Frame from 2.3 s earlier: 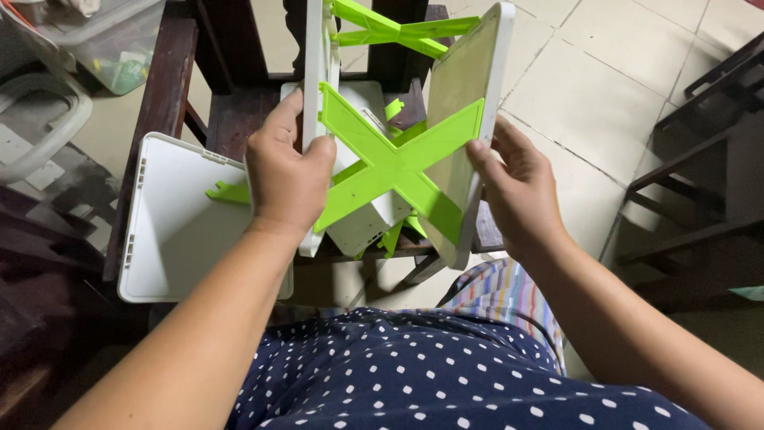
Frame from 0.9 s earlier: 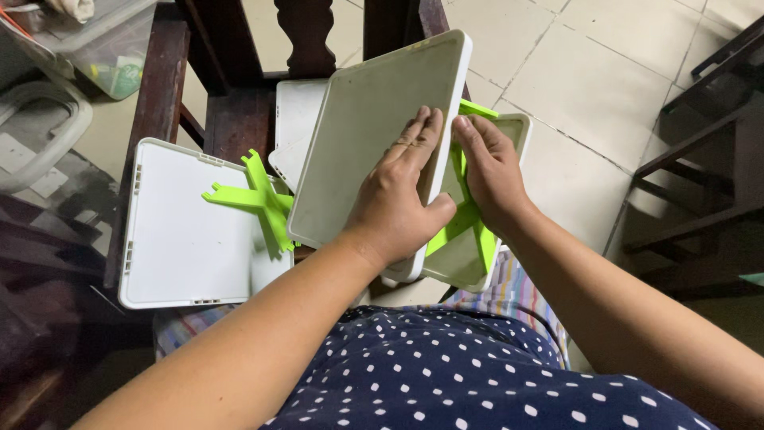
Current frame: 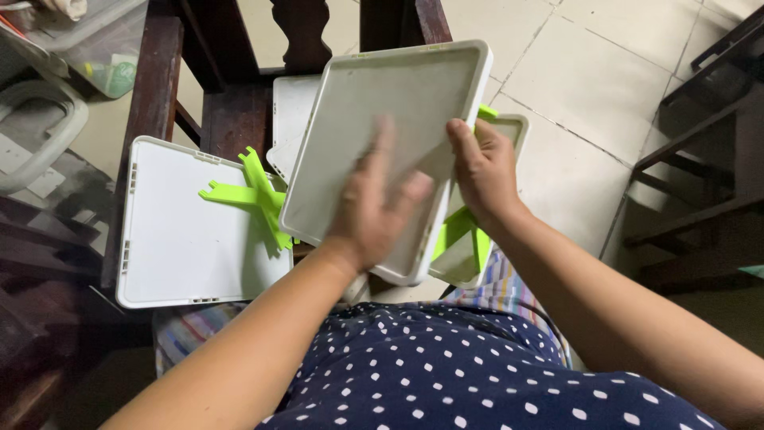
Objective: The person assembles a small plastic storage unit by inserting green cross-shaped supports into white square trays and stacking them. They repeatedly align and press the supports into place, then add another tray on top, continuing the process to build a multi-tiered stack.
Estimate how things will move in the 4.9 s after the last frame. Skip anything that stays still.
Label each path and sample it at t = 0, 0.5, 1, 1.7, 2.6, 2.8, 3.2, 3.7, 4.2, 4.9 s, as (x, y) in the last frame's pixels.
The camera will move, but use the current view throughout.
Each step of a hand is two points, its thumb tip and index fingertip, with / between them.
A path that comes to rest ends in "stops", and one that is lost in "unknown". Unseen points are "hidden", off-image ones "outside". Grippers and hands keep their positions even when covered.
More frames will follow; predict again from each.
white two-tray rack with green cross supports: (406, 167) (356, 142) (349, 133) (334, 137) (393, 182) (395, 180) (387, 174) (384, 130) (436, 125) (459, 120)
left hand: (419, 181)/(377, 121) (193, 105)/(260, 125) (282, 175)/(283, 154) (278, 176)/(263, 148) (356, 178)/(307, 118) (349, 169)/(308, 117) (388, 204)/(383, 130) (414, 123)/(404, 56) (525, 165)/(537, 102) (551, 160)/(555, 113)
right hand: (454, 124)/(443, 139) (348, 262)/(363, 240) (381, 267)/(378, 232) (468, 116)/(486, 74) (451, 159)/(428, 179) (476, 148)/(438, 161) (505, 153)/(468, 175) (482, 211)/(466, 174) (532, 167)/(520, 166) (562, 85)/(538, 107)

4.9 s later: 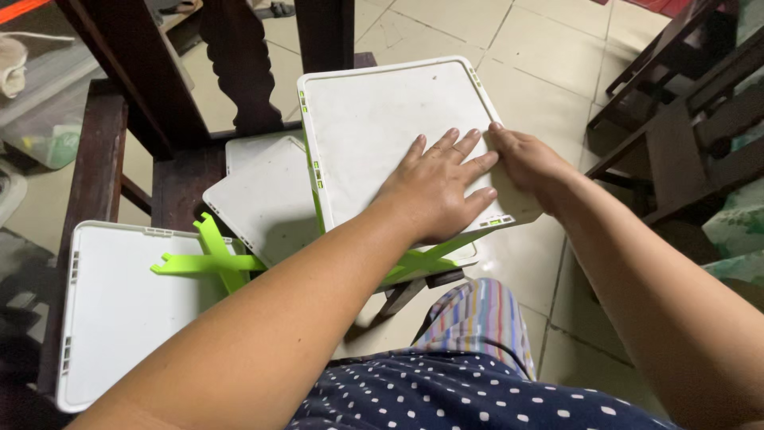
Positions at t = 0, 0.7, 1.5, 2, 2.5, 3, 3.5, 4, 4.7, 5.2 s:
white two-tray rack with green cross supports: (408, 165) (416, 168) (408, 161) (413, 150) (416, 163) (416, 145) (414, 140) (417, 142) (412, 148) (405, 148)
left hand: (492, 196)/(490, 153) (334, 126)/(313, 112) (314, 137)/(288, 112) (310, 119)/(310, 65) (301, 180)/(298, 167) (327, 217)/(337, 201) (335, 233)/(330, 212) (325, 216)/(334, 211) (385, 247)/(390, 252) (257, 151)/(281, 151)
right hand: (494, 127)/(478, 146) (507, 122)/(500, 137) (554, 97)/(517, 124) (542, 121)/(535, 131) (537, 95)/(518, 108) (505, 95)/(520, 85) (488, 121)/(498, 116) (510, 118)/(512, 107) (489, 155)/(498, 121) (501, 143)/(488, 111)

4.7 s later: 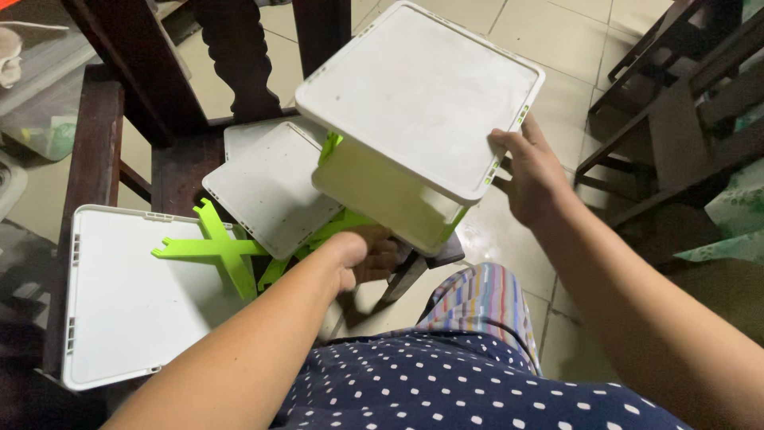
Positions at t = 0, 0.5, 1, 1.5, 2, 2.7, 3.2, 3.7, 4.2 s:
white two-tray rack with green cross supports: (415, 129) (409, 129) (428, 131) (423, 132) (423, 144) stops
green cross-shaped support: (224, 247) (224, 247) (224, 247) (224, 247) (224, 247) (215, 244) (176, 234) (168, 187) (180, 159)
left hand: (387, 230)/(392, 235) (259, 128)/(283, 130) (329, 128)/(345, 125) (225, 176)/(227, 171) (208, 272)/(212, 268) (218, 245)/(222, 246) (177, 239)/(178, 237) (170, 192)/(173, 198) (184, 163)/(192, 167)
right hand: (494, 135)/(504, 102) (507, 123)/(494, 91) (500, 131)/(515, 125) (505, 129)/(513, 115) (500, 136)/(509, 116) (499, 133)/(507, 114) (500, 131)/(506, 113) (502, 133)/(507, 118) (534, 139)/(520, 122)

